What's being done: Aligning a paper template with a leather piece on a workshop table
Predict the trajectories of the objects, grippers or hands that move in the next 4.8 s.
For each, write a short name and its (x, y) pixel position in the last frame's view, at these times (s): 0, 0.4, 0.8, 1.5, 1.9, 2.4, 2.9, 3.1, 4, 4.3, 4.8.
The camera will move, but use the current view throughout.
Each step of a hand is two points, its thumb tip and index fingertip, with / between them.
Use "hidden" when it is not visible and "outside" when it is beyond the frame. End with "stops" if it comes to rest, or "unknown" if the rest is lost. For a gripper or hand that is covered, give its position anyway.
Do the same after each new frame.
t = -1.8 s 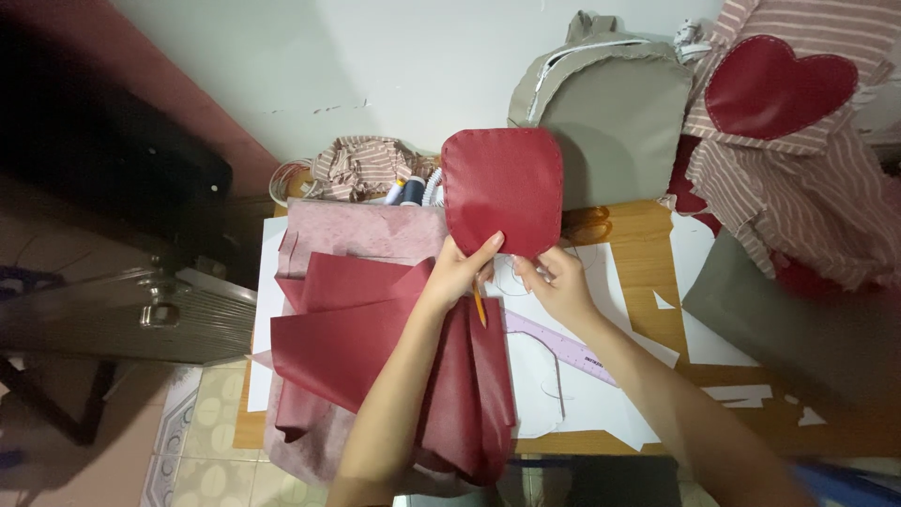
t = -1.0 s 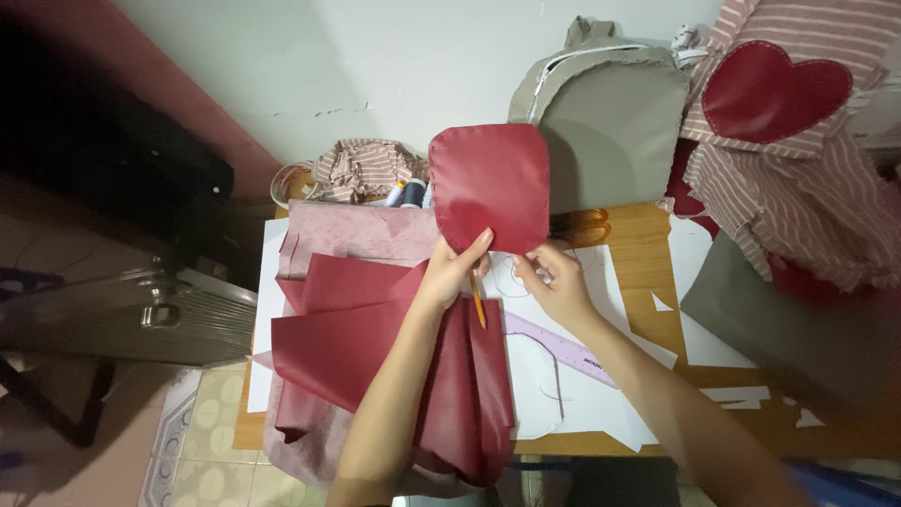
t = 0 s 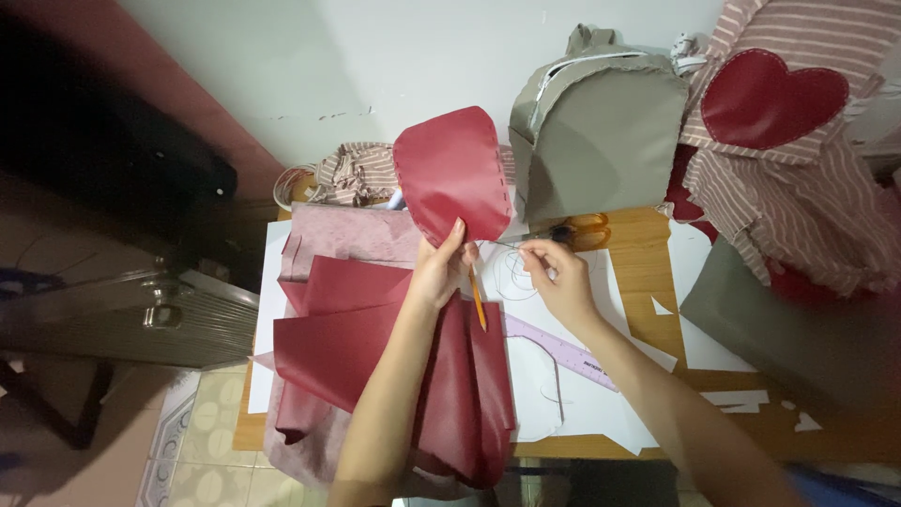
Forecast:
red leather piece with stitched white backing: (452, 176) (458, 177) (498, 195) (506, 199) (511, 201) (512, 202) (515, 202) (509, 199) (486, 188) (480, 186) (469, 181)
left hand: (460, 218)/(457, 220) (466, 223)/(467, 227) (494, 238)/(493, 238) (503, 244)/(499, 224) (508, 246)/(504, 225) (508, 246)/(503, 223) (509, 247)/(505, 227) (507, 243)/(502, 226) (486, 234)/(478, 213) (482, 232)/(476, 212) (475, 226)/(470, 209)
right hand: (522, 253)/(519, 246) (526, 252)/(526, 235) (516, 265)/(516, 266) (518, 264)/(519, 268) (519, 263)/(519, 265) (527, 266)/(526, 267) (524, 267)/(524, 264) (521, 264)/(524, 265) (516, 256)/(517, 258) (515, 257)/(514, 255) (515, 257)/(511, 250)

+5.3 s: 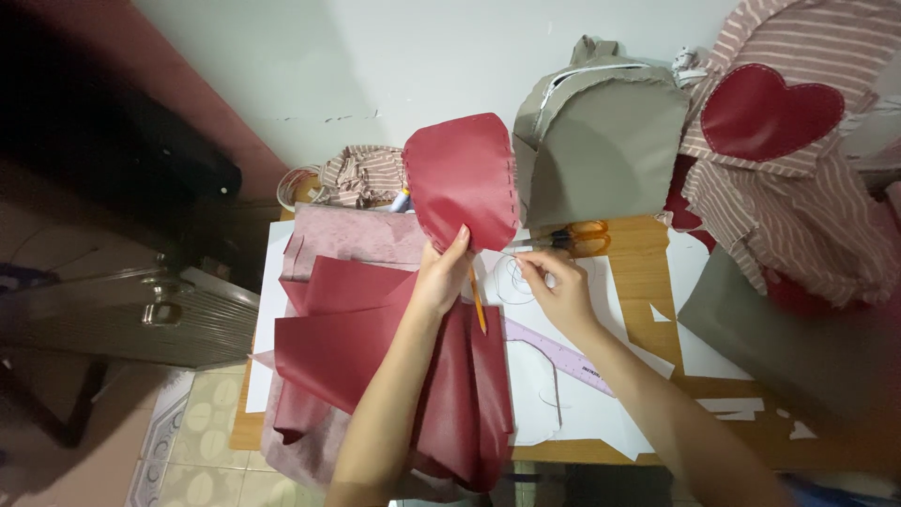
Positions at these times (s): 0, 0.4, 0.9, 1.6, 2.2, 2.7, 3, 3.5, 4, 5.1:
red leather piece with stitched white backing: (462, 182) (444, 177) (495, 196) (505, 209) (483, 223) (477, 210) (483, 205) (478, 242) (470, 233) (454, 235)
sewing needle with dark thread: (512, 255) (512, 256) hidden hidden hidden hidden hidden hidden hidden (526, 241)
left hand: (467, 224)/(465, 208) (453, 222)/(451, 210) (498, 245)/(486, 220) (506, 250)/(498, 225) (479, 226)/(439, 189) (435, 206)/(441, 189) (432, 211)/(427, 196) (432, 228)/(422, 232) (417, 217)/(415, 225) (425, 223)/(406, 214)
right hand: (519, 262)/(513, 254) (518, 263)/(513, 255) (521, 269)/(520, 265) (514, 271)/(517, 270) (518, 280)/(517, 264) (520, 259)/(517, 259) (534, 249)/(535, 246) (540, 254)/(551, 217) (521, 263)/(519, 251) (534, 246)/(528, 237)

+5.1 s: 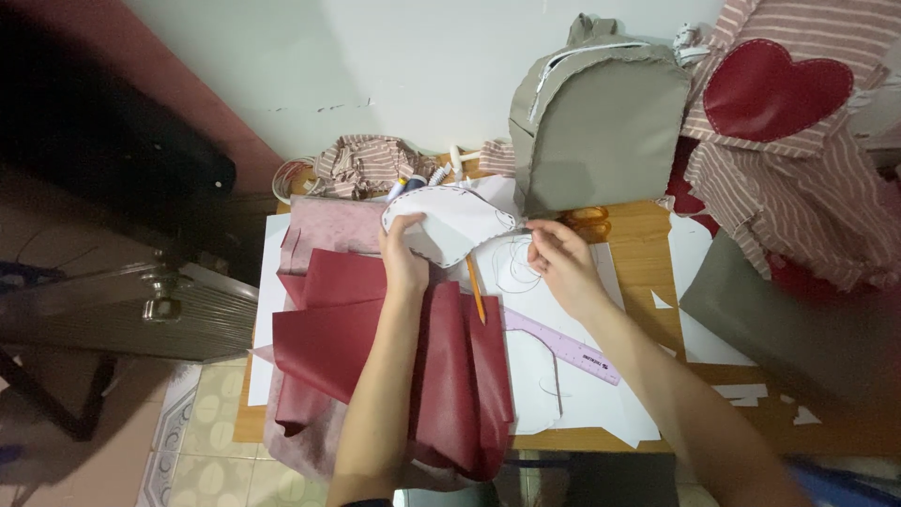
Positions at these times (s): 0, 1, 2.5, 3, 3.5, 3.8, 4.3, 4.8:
red leather piece with stitched white backing: (450, 224) (468, 224) (497, 245) (493, 243) (499, 252) (493, 272) (508, 268) (511, 270)
sewing needle with dark thread: (524, 228) (524, 239) hidden hidden hidden hidden (585, 210) (557, 219)
left hand: (421, 212)/(402, 203) (443, 222)/(434, 193) (450, 213)/(469, 212) (470, 222)/(472, 203) (473, 242)/(471, 221) (489, 241)/(485, 204) (496, 232)/(503, 211) (501, 237)/(508, 221)
right hand: (532, 233)/(526, 224) (535, 238)/(527, 233) (561, 217)/(559, 226) (549, 224)/(547, 234) (555, 226)/(556, 235) (539, 233)/(543, 241) (601, 204)/(590, 201) (564, 217)/(562, 218)

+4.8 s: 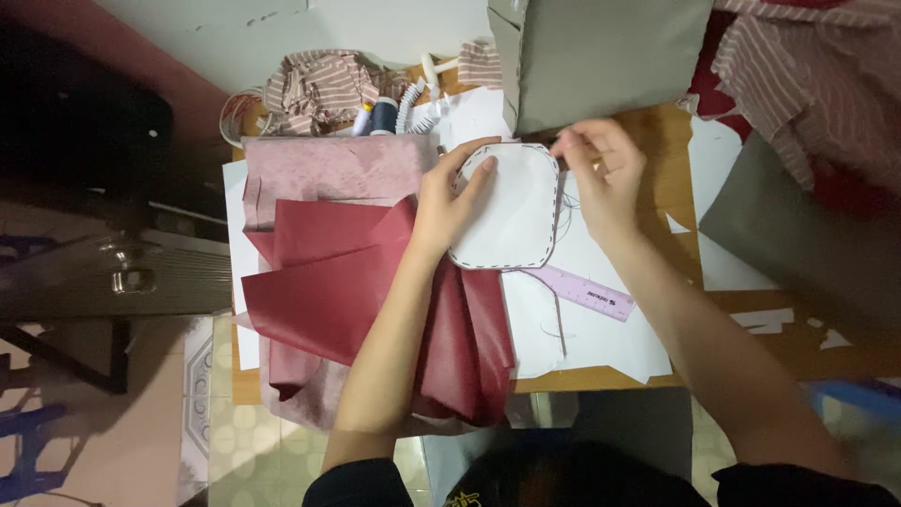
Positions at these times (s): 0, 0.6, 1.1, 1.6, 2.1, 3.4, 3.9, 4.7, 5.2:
left hand: (490, 167)/(497, 145) (496, 167)/(503, 149) (496, 159)/(503, 144) (494, 160)/(499, 149) (493, 161)/(499, 151) (494, 165)/(488, 165) (495, 168)/(491, 164) (492, 168)/(489, 164) (494, 174)/(492, 171)
right hand: (566, 135)/(564, 136) (532, 168)/(540, 182) (535, 164)/(541, 178) (537, 161)/(543, 173) (537, 162)/(544, 176) (538, 164)/(545, 179) (539, 164)/(546, 182) stops

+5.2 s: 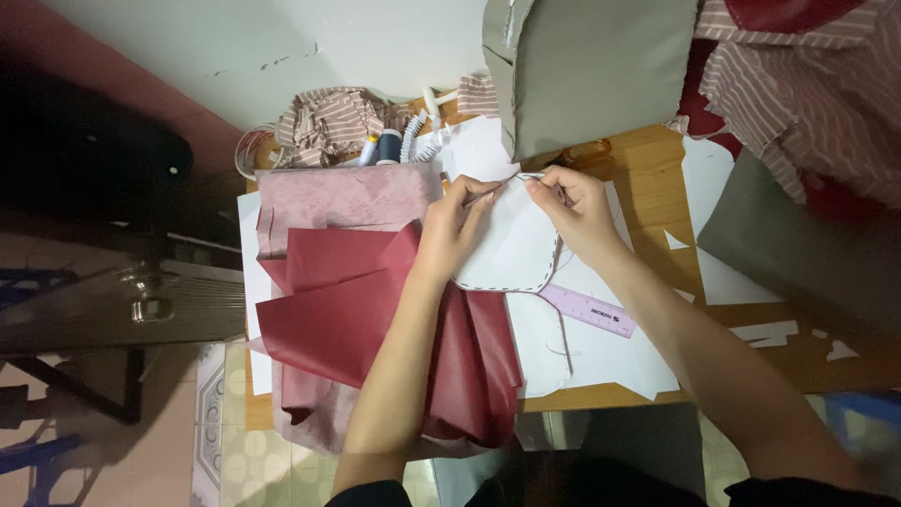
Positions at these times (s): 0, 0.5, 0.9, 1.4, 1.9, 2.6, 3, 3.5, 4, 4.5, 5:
left hand: (491, 197)/(489, 194) (490, 192)/(487, 188) (487, 189)/(484, 186) (486, 186)/(484, 182) (489, 195)/(488, 192) (490, 193)/(496, 186) stops
right hand: (531, 188)/(541, 207) (538, 180)/(541, 203) (531, 189)/(529, 199) (530, 187)/(524, 194) (530, 185)/(525, 190) (537, 181)/(534, 181) (537, 182)/(534, 182) (543, 184)/(540, 183) (543, 182)/(547, 180) stops

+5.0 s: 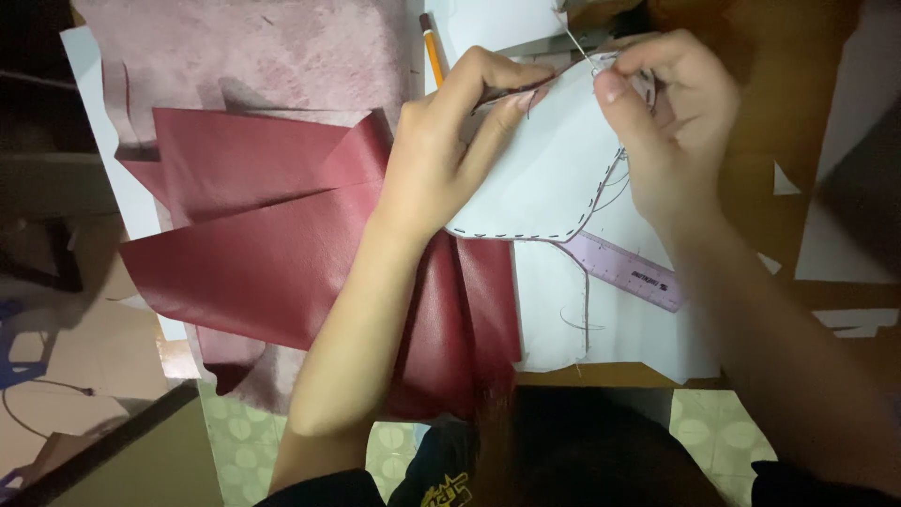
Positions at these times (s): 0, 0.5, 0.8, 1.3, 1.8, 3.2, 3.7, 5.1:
red leather piece with stitched white backing: (546, 152) (551, 154) (552, 154) (546, 158) (548, 158) (548, 204) (545, 216) (541, 239)
sewing needle with dark thread: (577, 44) (582, 47) (580, 40) (589, 33) (584, 47) (597, 66) hidden hidden
left hand: (527, 97)/(541, 75) (527, 96)/(541, 71) (526, 98)/(537, 76) (529, 104)/(540, 82) (534, 111)/(545, 89) (565, 135)/(560, 118) (571, 134)/(570, 124) (571, 141)/(579, 134)
right hand: (606, 76)/(619, 72) (601, 72)/(629, 35) (593, 74)/(624, 55) (590, 80)/(625, 60) (603, 76)/(640, 60) (592, 101)/(590, 113) (591, 119)/(570, 149) (590, 111)/(598, 150)

